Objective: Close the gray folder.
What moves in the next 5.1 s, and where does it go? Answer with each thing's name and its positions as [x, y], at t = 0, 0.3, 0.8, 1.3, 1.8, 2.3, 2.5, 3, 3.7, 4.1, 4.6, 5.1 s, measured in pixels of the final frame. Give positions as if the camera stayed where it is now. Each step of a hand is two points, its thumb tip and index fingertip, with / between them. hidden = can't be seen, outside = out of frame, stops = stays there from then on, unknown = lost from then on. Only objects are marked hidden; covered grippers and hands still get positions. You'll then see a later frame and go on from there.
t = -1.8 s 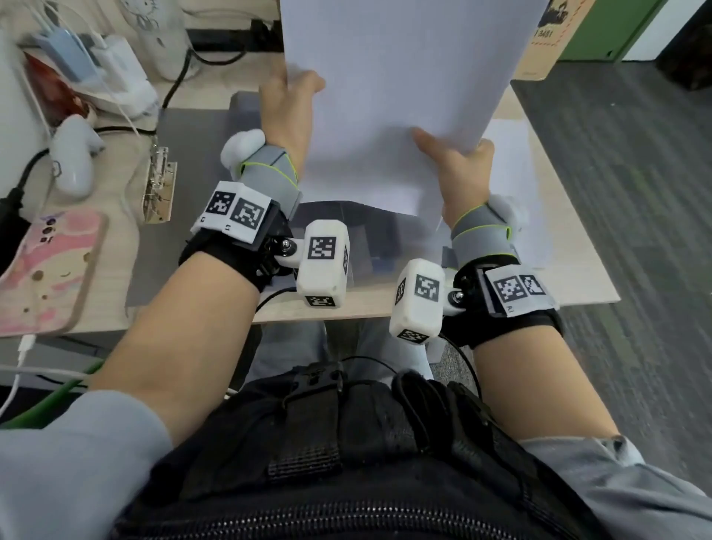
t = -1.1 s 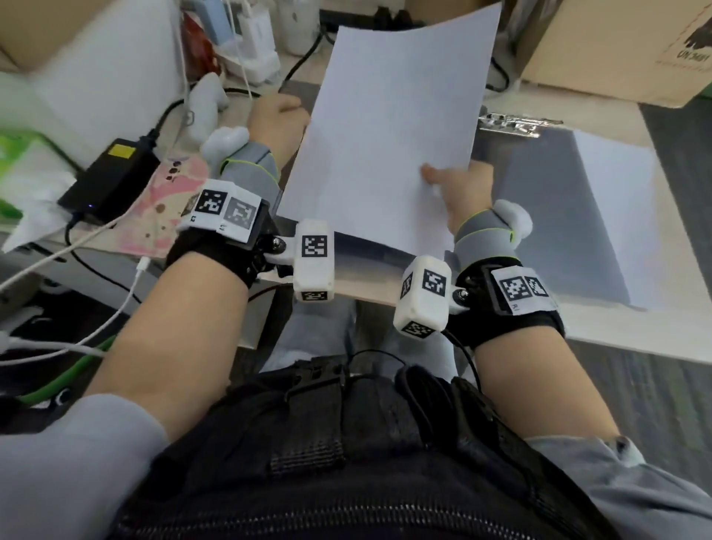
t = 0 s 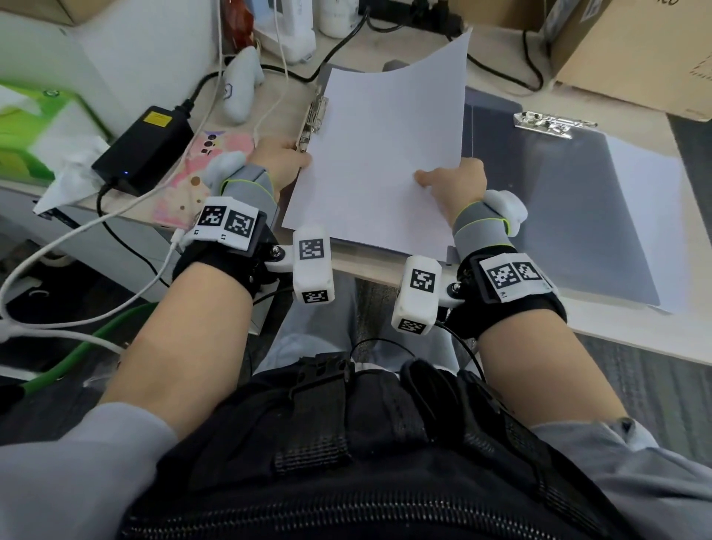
gray folder with metal clips: [476, 167] [476, 167] [476, 167] [476, 167] [468, 159] [467, 165] [468, 163] [468, 164] [485, 181] stops
white paper sheets: [651, 212] [651, 212] [651, 212] [651, 212] [651, 212] [651, 212] [651, 212] [651, 212] [651, 212] [651, 212] [648, 203] [668, 191]
left hand: [309, 163]/[306, 165] [305, 164]/[308, 163] [302, 165]/[300, 157] [320, 144]/[312, 109] [318, 60]/[327, 113] [308, 119]/[311, 135] [303, 123]/[311, 134] [302, 156]/[315, 153] [371, 151]/[364, 113] [484, 186]/[479, 165] [554, 216]/[549, 182] [556, 216]/[553, 179]
right hand: [417, 174]/[434, 173] [414, 170]/[440, 170] [415, 173]/[465, 146] [376, 174]/[408, 134] [375, 179]/[403, 134] [375, 179]/[404, 133] [376, 179]/[404, 133] [376, 180]/[406, 133] [407, 175]/[420, 146] [513, 176]/[513, 165] [654, 234]/[668, 232] [678, 243]/[678, 241]

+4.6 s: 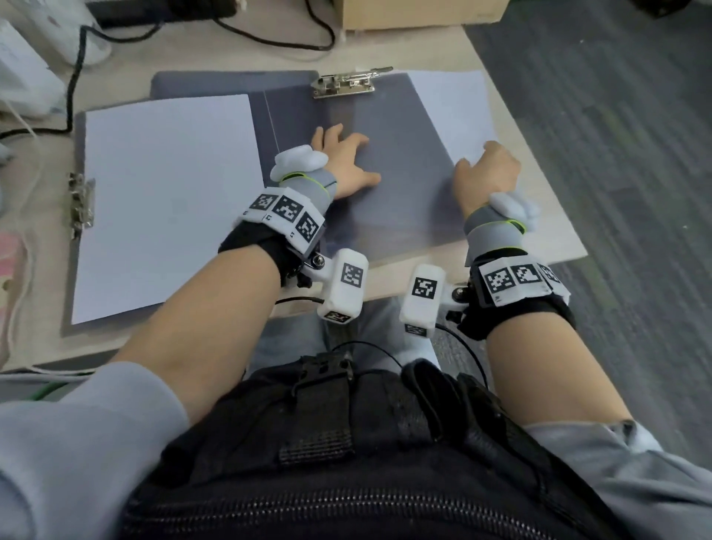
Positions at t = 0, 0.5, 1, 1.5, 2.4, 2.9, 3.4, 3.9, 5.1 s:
white paper sheets: [462, 128] [468, 112] [456, 40] [428, 12] [365, 37] [364, 124] [366, 174] [360, 165] [362, 168]
left hand: [377, 179]/[364, 145] [379, 179]/[366, 141] [379, 177]/[367, 141] [342, 81]/[306, 31] [305, 41]/[293, 39] [285, 122]/[293, 113] [289, 152]/[300, 145] [280, 143]/[294, 132] [303, 123]/[314, 104]
right hand: [469, 161]/[484, 152] [488, 162]/[487, 161] [529, 63]/[526, 41] [494, 7]/[472, 20] [433, 4]/[428, 39] [430, 88]/[431, 95] [443, 143]/[434, 140] [429, 135]/[421, 128] [358, 121]/[369, 101]

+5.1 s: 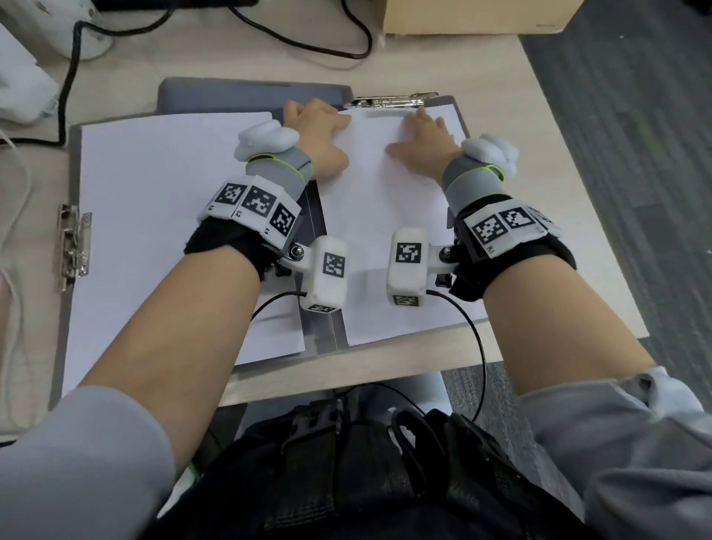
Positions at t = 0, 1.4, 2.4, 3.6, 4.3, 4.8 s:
gray folder with metal clips: [311, 217] [311, 217] [311, 217] [297, 191] [247, 219] [432, 186]
white paper sheets: [172, 228] [172, 228] [172, 228] [172, 228] [261, 199] hidden
left hand: [334, 152]/[347, 128] [351, 148]/[349, 115] [344, 168]/[349, 132] [57, 272]/[21, 243] [130, 127]/[147, 62] [427, 183]/[410, 124]
right hand: [397, 151]/[409, 125] [346, 97]/[401, 75] [366, 147]/[390, 112] [181, 310]/[214, 245] [156, 244]/[203, 150] [684, 179]/[528, 147]

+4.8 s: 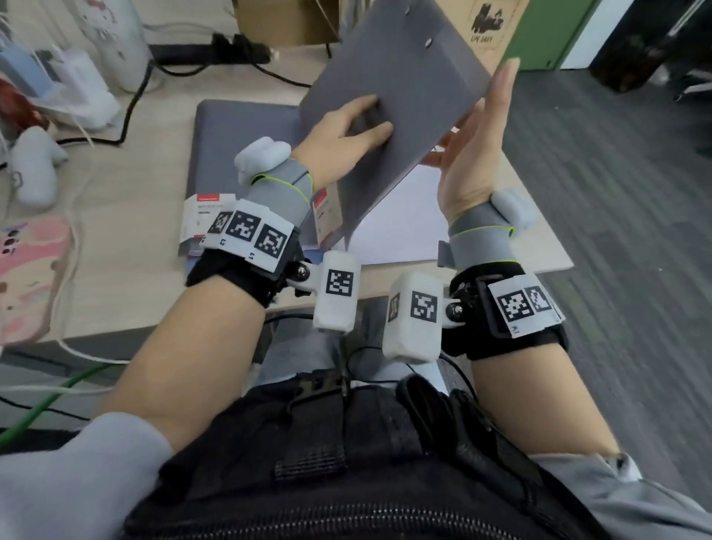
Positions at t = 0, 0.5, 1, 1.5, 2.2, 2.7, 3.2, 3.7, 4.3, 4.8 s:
gray folder with metal clips: [389, 128] [399, 175] [388, 181] [372, 160] [269, 158] [269, 164] [280, 170] [284, 156] [280, 58] [283, 68]
stack of gray and blue folders: [245, 156] [245, 156] [245, 156] [245, 156] [245, 156] [245, 156] [245, 156] [298, 255] [285, 175] [280, 191]
left hand: [386, 126]/[375, 99] [397, 186]/[393, 170] [349, 186]/[316, 159] [327, 153]/[315, 141] [213, 154]/[210, 147] [210, 176]/[207, 167] [222, 154]/[199, 167] [244, 158]/[243, 162] [216, 90]/[172, 49] [222, 117]/[183, 76]
right hand: [500, 72]/[429, 70] [488, 198]/[489, 192] [477, 216]/[476, 207] [465, 197]/[463, 195] [333, 178]/[353, 184] [331, 171]/[345, 184] [320, 169]/[355, 180] [332, 167]/[362, 175] [339, 69]/[371, 78] [341, 103]/[374, 100]

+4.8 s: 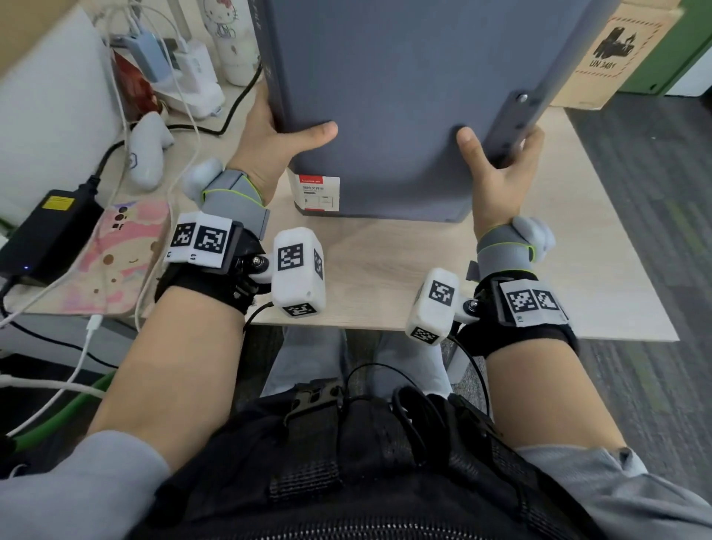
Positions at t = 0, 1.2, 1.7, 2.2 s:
gray folder with metal clips: [406, 89] [377, 171] [376, 187] [377, 188]
stack of gray and blue folders: [384, 217] [376, 275] stops
left hand: [338, 134]/[305, 85] [332, 150]/[301, 176] [320, 161]/[289, 183] [317, 159]/[307, 189]
right hand: [459, 132]/[491, 131] [420, 175]/[450, 189] [421, 187]/[459, 195] [432, 186]/[451, 203]

